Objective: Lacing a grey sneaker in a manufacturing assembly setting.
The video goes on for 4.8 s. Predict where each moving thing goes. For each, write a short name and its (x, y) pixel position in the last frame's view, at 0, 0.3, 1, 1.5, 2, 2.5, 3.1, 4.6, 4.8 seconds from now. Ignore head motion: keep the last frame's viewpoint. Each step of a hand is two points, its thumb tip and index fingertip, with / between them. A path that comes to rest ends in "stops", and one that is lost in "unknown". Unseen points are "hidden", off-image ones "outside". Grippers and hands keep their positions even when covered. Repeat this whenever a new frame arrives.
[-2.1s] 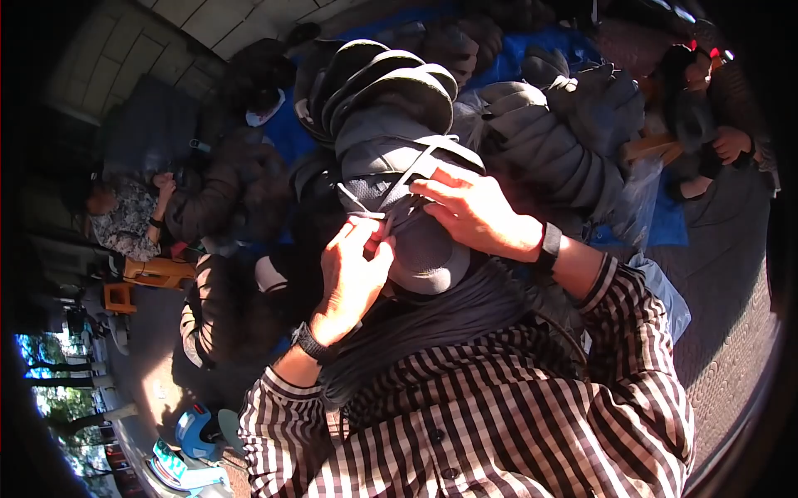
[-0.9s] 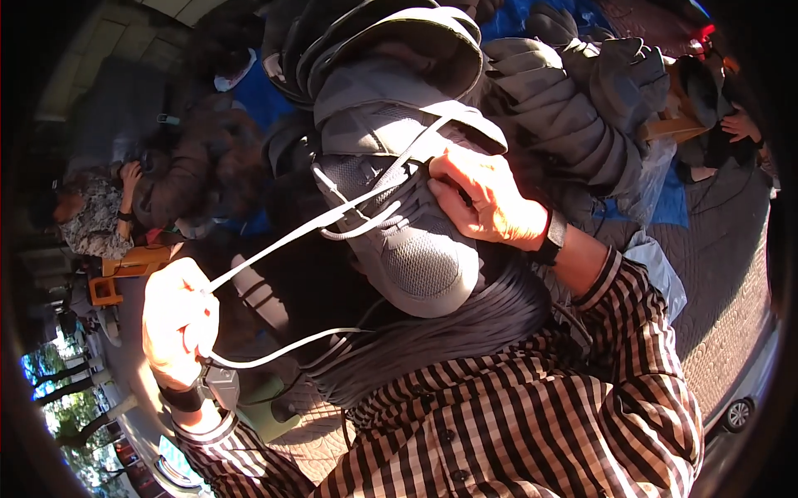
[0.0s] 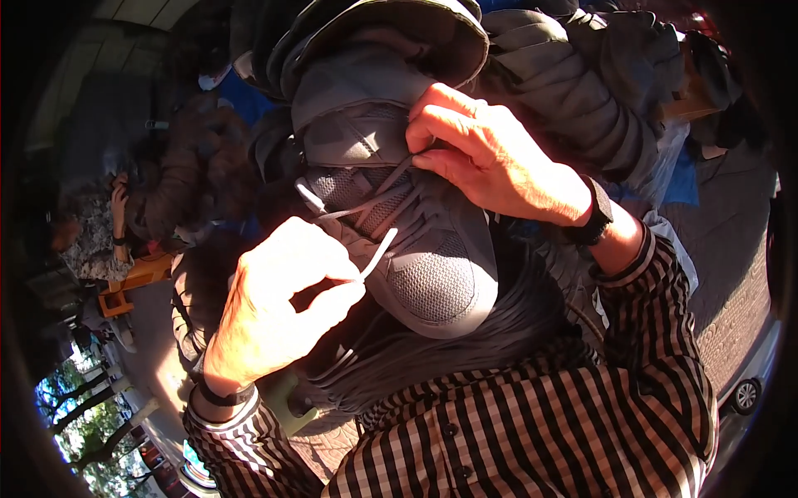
grey mesh sneaker upper: (411, 249) (423, 241) (423, 246) (409, 247) (403, 236) (421, 207) (410, 216) (407, 240) (410, 246)
grey shoelace: (382, 205) (394, 198) (403, 184) (393, 188) (384, 192) (380, 193) (397, 188) stops
nested stack of grey shoe uppers: (374, 68) (374, 68) (374, 68) (374, 68) (374, 68) (304, 43) (356, 37) (365, 71) (373, 61)
left hand: (345, 289)/(348, 275) (364, 272)/(355, 261) (370, 243)/(364, 207) (334, 230)/(329, 196) (314, 184)/(303, 166) (343, 174)/(289, 145) (335, 156)/(320, 117) (325, 161)/(316, 126) (291, 183)/(281, 158)
right hand: (423, 160)/(423, 143) (437, 156)/(444, 142) (537, 53)/(544, 49) (531, 88)/(523, 74) (512, 227)/(495, 217) (341, 74)/(327, 63) (368, 145)/(346, 120) (479, 192)/(453, 153) (498, 206)/(483, 184)

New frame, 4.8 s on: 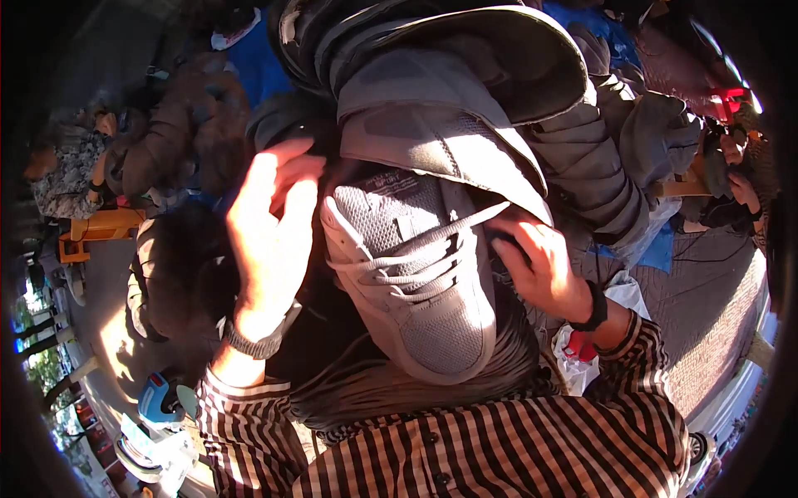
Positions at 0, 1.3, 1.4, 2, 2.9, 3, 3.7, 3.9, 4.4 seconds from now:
grey mesh sneaker upper: (418, 274) (430, 274) (430, 274) (430, 274) (430, 274) (430, 274) (430, 274) (428, 271) (435, 262)
grey shoelace: (411, 255) (416, 243) (415, 239) (407, 228) (407, 213) (404, 214) (378, 215) stops
left hand: (310, 179)/(306, 147) (302, 283)/(315, 278) (298, 272)/(312, 267) (285, 272)/(298, 238) (195, 267)/(193, 261) (189, 268)/(187, 262) (166, 281)/(163, 279) (167, 281)/(162, 279) (167, 275)/(170, 265)
right hand: (506, 250)/(501, 228) (587, 226)/(586, 212) (593, 223)/(591, 207) (627, 181)/(628, 178) (649, 174)/(649, 161) (652, 175)/(652, 162) (495, 241)/(496, 231) (492, 206)/(487, 193) (494, 186)/(478, 174)

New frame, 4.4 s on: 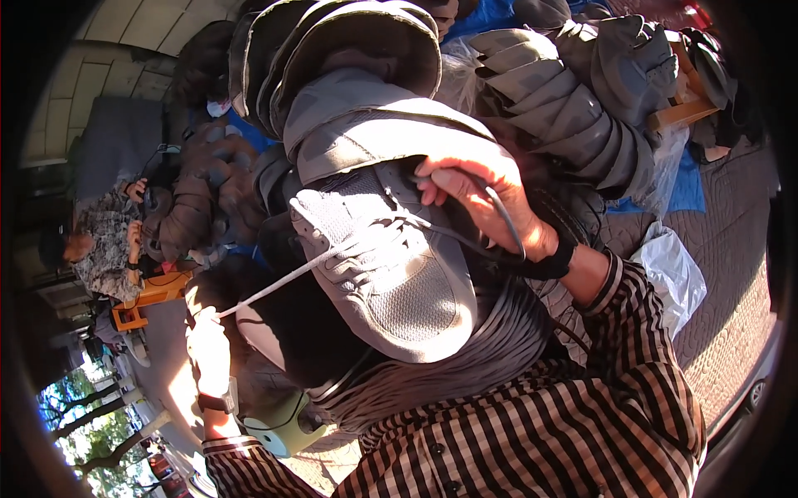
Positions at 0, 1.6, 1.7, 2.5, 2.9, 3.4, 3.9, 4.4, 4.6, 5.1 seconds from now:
grey mesh sneaker upper: (389, 264) (392, 265) (392, 265) (391, 269) (389, 268) (387, 273) (386, 276) stops
grey shoelace: (377, 234) (373, 236) (373, 236) (370, 241) (362, 241) (361, 243) (361, 246) (362, 246) (362, 247) (356, 254)
left hand: (212, 323)/(213, 314) (307, 248)/(307, 237) (305, 247)/(304, 236) (298, 249)/(299, 235) (296, 248)/(295, 237) (292, 253)/(288, 235) (285, 255)/(284, 239) (282, 260)/(279, 246) (285, 258)/(283, 242) (298, 257)/(295, 240)
right hand: (440, 179)/(421, 172) (438, 160)/(423, 176) (437, 162)/(423, 174) (420, 185)/(408, 176) (411, 181)/(399, 171) (416, 193)/(420, 199) (420, 173)/(424, 187) (436, 193)/(410, 183) (436, 189)/(402, 182) (403, 204)/(393, 186)

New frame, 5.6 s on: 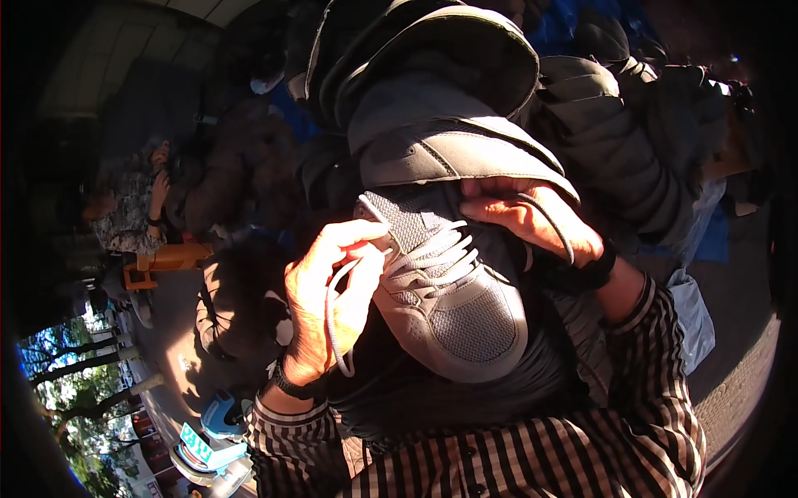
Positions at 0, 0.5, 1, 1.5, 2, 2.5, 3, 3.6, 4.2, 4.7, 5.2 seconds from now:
grey mesh sneaker upper: (446, 284) (447, 288) (442, 290) (443, 293) (446, 287) (447, 284) (452, 275) (454, 277) (457, 286) (451, 281) (443, 249)
grey shoelace: (426, 254) (426, 257) (416, 258) (410, 270) (407, 273) (412, 275) (424, 253) (435, 252) (412, 250) (419, 266) (432, 440)
left hand: (374, 254)/(373, 225) (382, 247)/(393, 221) (371, 258)/(375, 244) (341, 286)/(365, 275) (358, 284)/(370, 272) (358, 273)/(367, 271) (358, 267)/(371, 238) (385, 242)/(378, 242) (379, 237)/(379, 237) (384, 312)/(394, 312) outside
right hand: (467, 216)/(459, 193) (460, 222)/(456, 201) (469, 222)/(457, 212) (436, 228)/(438, 218) (452, 224)/(416, 207) (444, 228)/(449, 214) (472, 223)/(459, 216) (453, 214)/(443, 196) (422, 230)/(418, 215) (375, 425)/(368, 423) (481, 218)/(472, 191)

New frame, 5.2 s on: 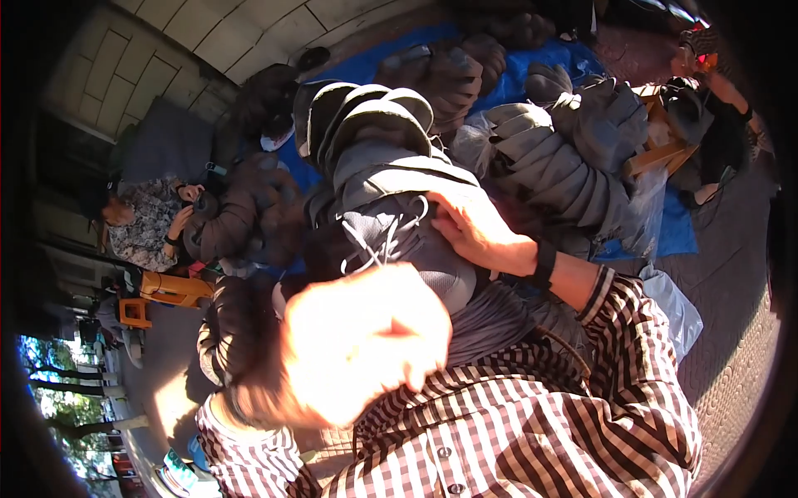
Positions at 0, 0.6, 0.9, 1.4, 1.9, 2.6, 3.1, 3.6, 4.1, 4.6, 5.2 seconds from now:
grey mesh sneaker upper: (411, 245) (416, 265) (417, 265) (410, 267) (409, 268) (411, 267) (411, 271) (413, 274) (411, 269) stops
grey shoelace: (387, 239) (395, 221) (395, 218) (391, 221) (384, 224) (372, 242) (385, 243) (383, 249) (394, 247) (388, 234) (392, 232)
left hand: (418, 337)/(423, 333) (382, 243)/(372, 244) (379, 233)/(374, 231) (357, 228)/(359, 221) (354, 240)/(357, 233) (322, 250)/(328, 244) (325, 254)/(330, 249) (317, 275)/(317, 270) (287, 277)/(281, 273) (326, 270)/(326, 248) (374, 268)/(370, 267)
right hand: (438, 221)/(427, 199) (434, 225)/(427, 216) (418, 206)/(422, 199) (423, 212)/(422, 201) (412, 213)/(417, 217) (408, 203)/(410, 203) (420, 214)/(418, 216) (407, 213)/(418, 223) (425, 201)/(435, 210) (431, 220)/(429, 215) (409, 211)/(411, 198)

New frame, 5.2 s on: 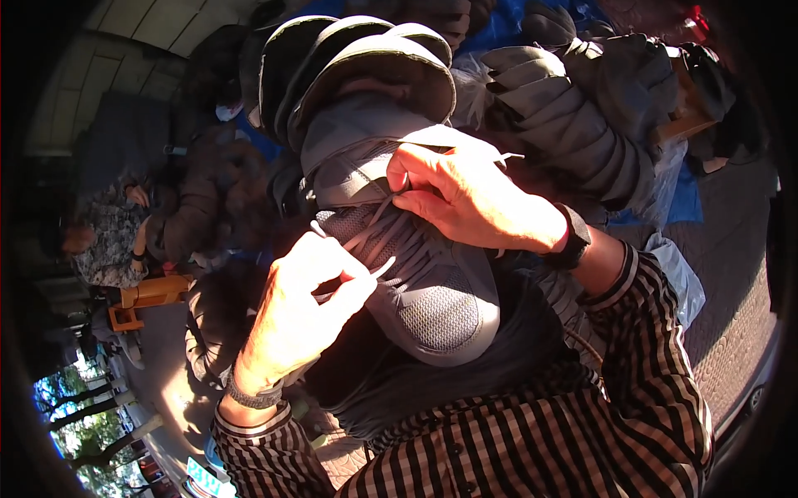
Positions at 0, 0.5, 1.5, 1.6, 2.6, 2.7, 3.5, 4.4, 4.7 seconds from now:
grey mesh sneaker upper: (421, 280) (420, 281) (418, 274) (423, 272) (420, 268) (419, 269) (416, 257) (423, 288) (427, 282)
grey shoelace: (384, 224) (386, 230) (391, 224) (401, 221) (391, 218) stops
nested stack of grey shoe uppers: (368, 106) (368, 106) (368, 106) (368, 106) (368, 106) (368, 106) (344, 92) (365, 121) (358, 119)
left hand: (366, 285)/(360, 284) (350, 274)/(348, 274) (345, 243)/(344, 219) (346, 240)/(347, 221) (348, 244)/(346, 220) (346, 245)/(344, 221) (343, 205)/(343, 193) (348, 231)/(350, 197) (351, 215)/(353, 183)
right hand: (406, 199)/(409, 183) (421, 214)/(428, 197) (458, 213)/(463, 198) (473, 206)/(476, 191) (528, 102)/(537, 95) (524, 108)/(531, 99) (434, 147)/(415, 129) (456, 192)/(418, 185) (439, 201)/(409, 170)

